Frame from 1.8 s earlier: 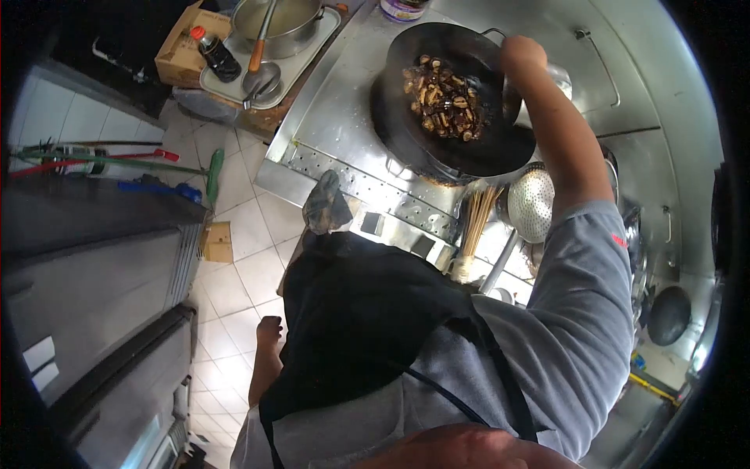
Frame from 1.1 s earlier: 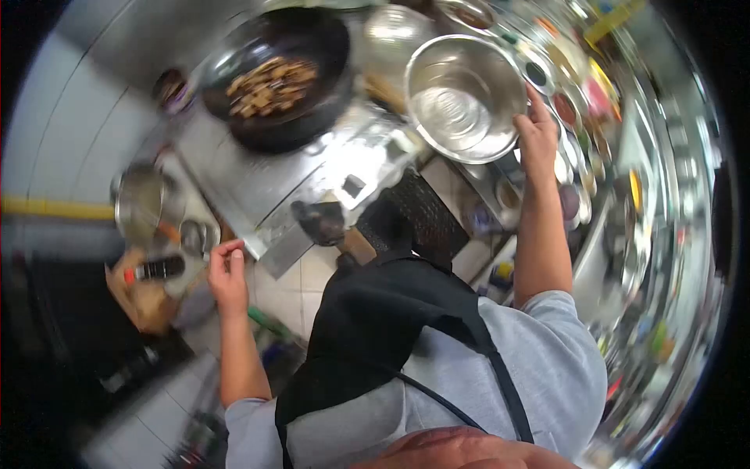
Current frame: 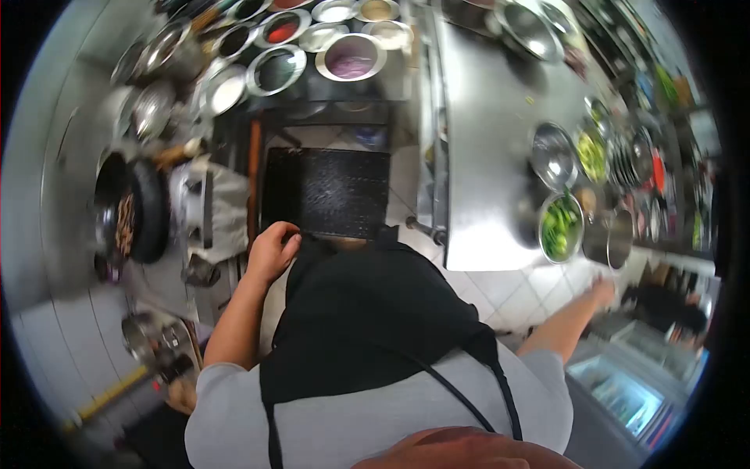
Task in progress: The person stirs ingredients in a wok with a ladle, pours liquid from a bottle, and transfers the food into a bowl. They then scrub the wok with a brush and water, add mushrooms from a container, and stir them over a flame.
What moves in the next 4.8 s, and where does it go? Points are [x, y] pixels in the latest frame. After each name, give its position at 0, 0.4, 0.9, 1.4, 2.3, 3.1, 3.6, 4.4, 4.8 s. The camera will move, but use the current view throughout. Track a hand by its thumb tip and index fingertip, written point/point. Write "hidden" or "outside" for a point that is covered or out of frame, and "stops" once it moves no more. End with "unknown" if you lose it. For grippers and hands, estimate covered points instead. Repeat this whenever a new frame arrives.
long steel ladle: hidden hidden hidden hidden hidden [98, 296] [109, 207] [112, 183] [112, 182]
dark gray cloth: [200, 272] [200, 272] [194, 277] [202, 271] [213, 348] [179, 321] [133, 226] [131, 225] [150, 230]
left hand: [298, 237]/[295, 230] [196, 278]/[196, 283] [195, 279]/[196, 284] [193, 279]/[201, 273] [211, 357]/[212, 354] [176, 328]/[181, 320] [127, 237]/[131, 225] [125, 225]/[128, 221] [144, 230]/[146, 226]
right hand: [594, 278]/[599, 281] [311, 166]/[305, 162] [236, 139]/[236, 144] [243, 142]/[240, 145] [162, 301]/[167, 300] [123, 287]/[125, 284] [125, 173]/[116, 177] [118, 126]/[112, 139] [128, 138]/[119, 144]

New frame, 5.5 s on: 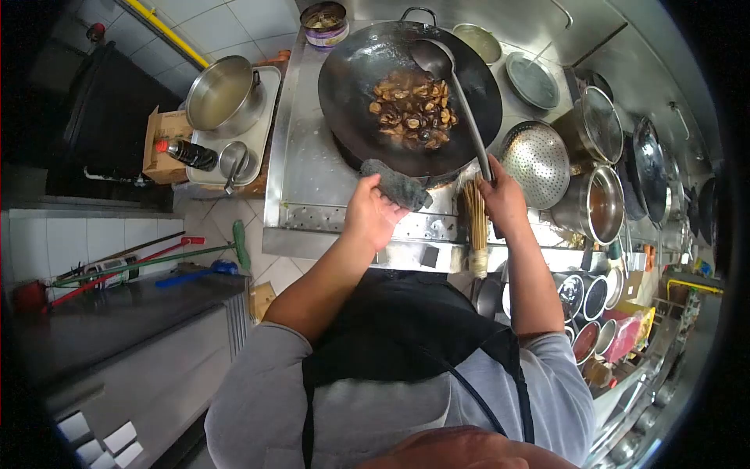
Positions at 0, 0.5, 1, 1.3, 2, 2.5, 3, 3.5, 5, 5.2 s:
black wok: [410, 100] [409, 101] [413, 103] [406, 116] [408, 133] [409, 103] stops
long steel ladle: [464, 111] [453, 116] [501, 189] [468, 183] [462, 167] [477, 141] [437, 132] [452, 146] [420, 166] [412, 154]
dark gray cloth: [398, 186] [403, 189] [416, 191] [410, 210] [397, 255] [400, 190] [393, 196] [359, 237] [345, 267] [342, 267]
left hand: [382, 174]/[399, 175] [396, 178]/[410, 182] [412, 180]/[417, 182] [409, 195]/[413, 196] [395, 235]/[404, 236] [398, 174]/[401, 179] [392, 178]/[394, 178] [356, 223]/[364, 221] [348, 257]/[350, 257] [345, 257]/[347, 256]
right hand: [484, 183]/[492, 156] [494, 180]/[493, 148] [570, 281]/[565, 238] [520, 267]/[518, 228] [505, 264]/[507, 228] [500, 241]/[508, 207] [465, 204]/[469, 172] [484, 223]/[479, 199] [457, 252]/[463, 218] [441, 237]/[449, 202]

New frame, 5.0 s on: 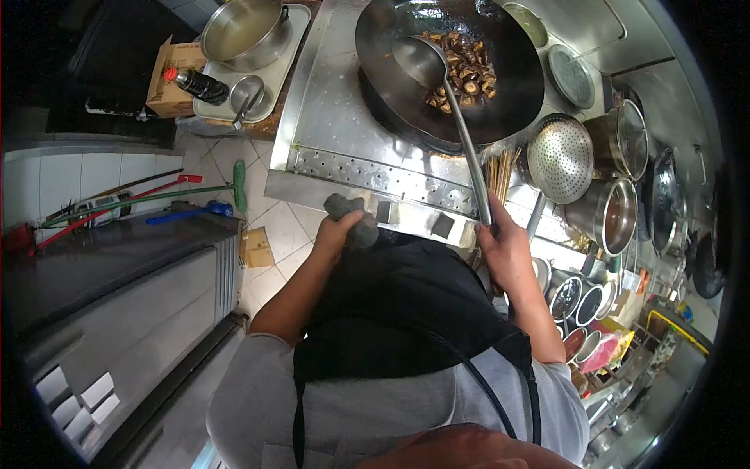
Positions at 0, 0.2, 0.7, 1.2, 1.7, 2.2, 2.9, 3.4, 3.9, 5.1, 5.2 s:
long steel ladle: [459, 129] [452, 115] [450, 117] [457, 110] [455, 133] [465, 123] [453, 120] [446, 22] outside [507, 124] [516, 122]
dark gray cloth: [354, 223] [351, 223] [341, 225] [338, 225] [337, 228] [334, 229] [334, 221] [329, 214] [311, 229] [439, 148] [447, 150]
left hand: [359, 213]/[361, 212] [356, 212]/[357, 211] [344, 215]/[347, 214] [341, 216]/[346, 213] [339, 218]/[344, 215] [336, 219]/[342, 215] [336, 210]/[340, 206] [329, 206]/[333, 200] [304, 222]/[309, 217] [427, 135]/[438, 140] [439, 128]/[448, 133]
right hand: [482, 228]/[493, 194] [469, 208]/[481, 174] [459, 194]/[465, 166] [471, 199]/[485, 165] [484, 210]/[477, 185] [487, 210]/[495, 178] [500, 202]/[487, 178] [497, 70]/[484, 73] outside [545, 199]/[544, 163] [555, 224]/[556, 186]

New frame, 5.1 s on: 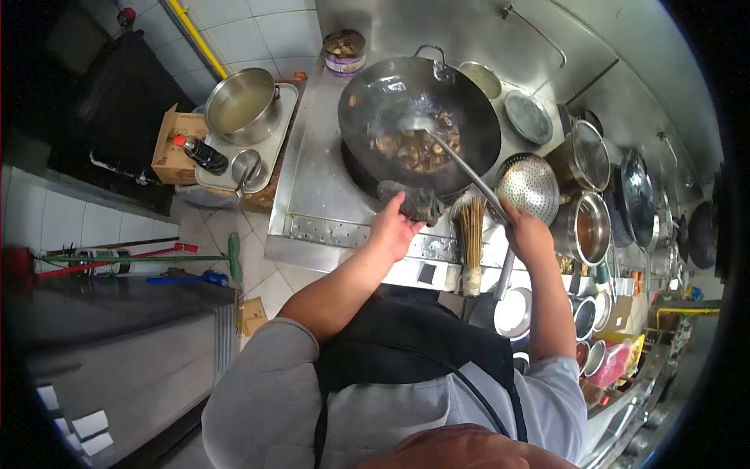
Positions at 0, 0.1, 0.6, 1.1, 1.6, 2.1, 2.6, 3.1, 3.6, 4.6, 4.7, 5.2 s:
black wok: [420, 129] [420, 127] [414, 137] [417, 137] [420, 127] [418, 145] [416, 146] [421, 123] [423, 122] [418, 139] [419, 132] [421, 127]
long steel ladle: [466, 171] [473, 168] [465, 205] [492, 214] [453, 152] [491, 226] [484, 204] [500, 166] [464, 147] [491, 193] [499, 181] [487, 149]
dark gray cloth: [412, 202] [420, 203] [414, 218] [414, 212] [411, 204] [413, 227] [402, 240] [410, 212] [417, 202] [411, 225] [413, 209] [412, 207]
left hand: [401, 192]/[412, 195] [411, 185]/[419, 189] [410, 207]/[413, 212] [411, 195]/[414, 196] [392, 178]/[409, 183] [415, 212]/[420, 212] [404, 230]/[410, 232] [390, 175]/[401, 189] [413, 182]/[416, 191] [408, 211]/[410, 212] [412, 195]/[414, 196] [399, 174]/[409, 186]
right hand: [510, 227]/[503, 196] [522, 245]/[517, 212] [517, 276]/[511, 242] [551, 293]/[548, 257] [481, 214]/[482, 186] [552, 304]/[548, 266] [530, 296]/[534, 258] [510, 250]/[521, 225] [487, 212]/[494, 186] [537, 291]/[542, 257] [527, 276]/[535, 245] [497, 224]/[506, 200]

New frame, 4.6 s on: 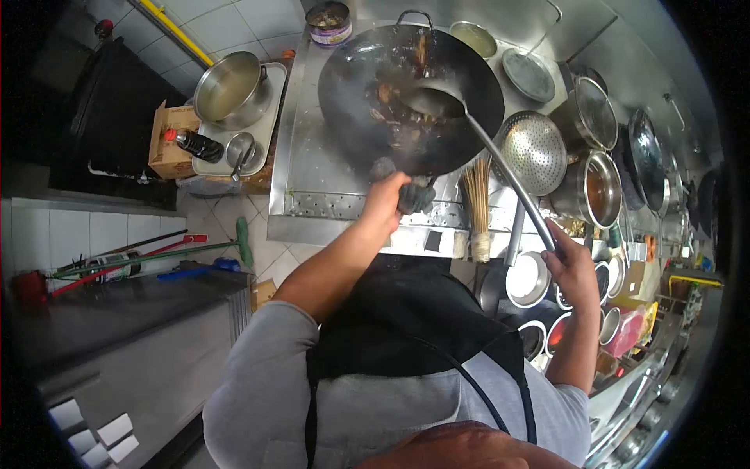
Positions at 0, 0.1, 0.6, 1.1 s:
black wok: [411, 102] [411, 95] [413, 90] [416, 86]
long steel ladle: [492, 152] [500, 140] [486, 107] [477, 106]
dark gray cloth: [410, 192] [411, 175] [410, 173] [407, 159]
left hand: [406, 178]/[409, 178] [410, 161]/[412, 162] [394, 140]/[406, 151] [381, 147]/[406, 159]
right hand: [548, 257]/[551, 220] [537, 241]/[543, 208] [501, 186]/[509, 160] [502, 183]/[507, 157]

